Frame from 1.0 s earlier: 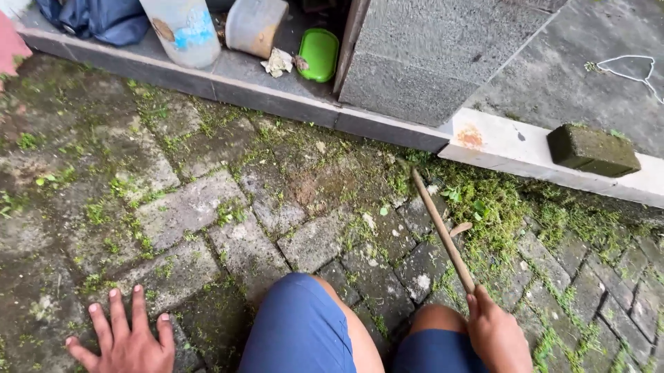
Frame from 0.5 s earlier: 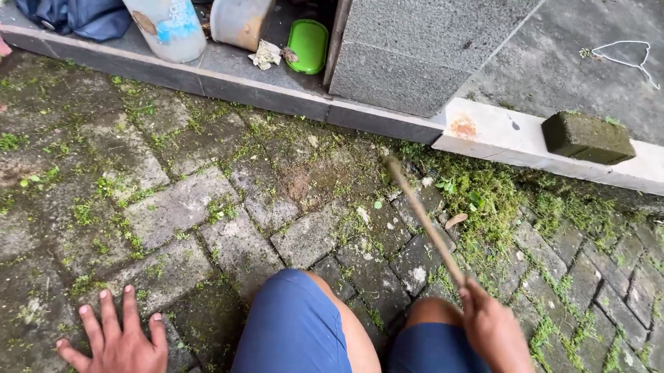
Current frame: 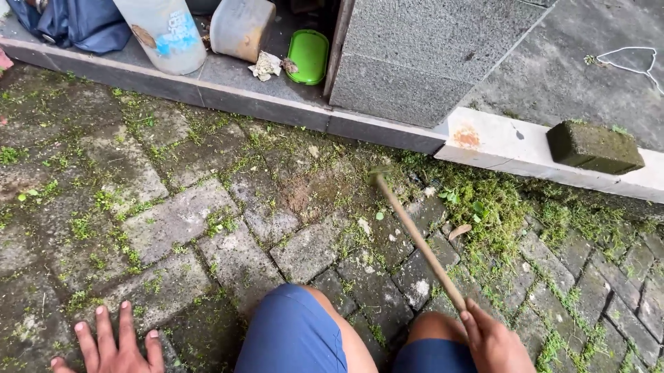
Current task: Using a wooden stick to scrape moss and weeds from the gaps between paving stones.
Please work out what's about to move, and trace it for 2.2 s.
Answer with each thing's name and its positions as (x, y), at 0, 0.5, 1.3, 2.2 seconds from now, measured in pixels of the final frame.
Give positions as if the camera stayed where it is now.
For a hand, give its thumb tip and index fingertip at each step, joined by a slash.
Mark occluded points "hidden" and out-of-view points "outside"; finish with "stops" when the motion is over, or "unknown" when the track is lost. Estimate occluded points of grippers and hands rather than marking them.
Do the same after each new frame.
wooden stick: (421, 245) (429, 244) (454, 226) (446, 234)
right hand: (465, 313)/(469, 298) (468, 311)/(473, 299) (474, 291)/(478, 285) (477, 298)/(480, 291)

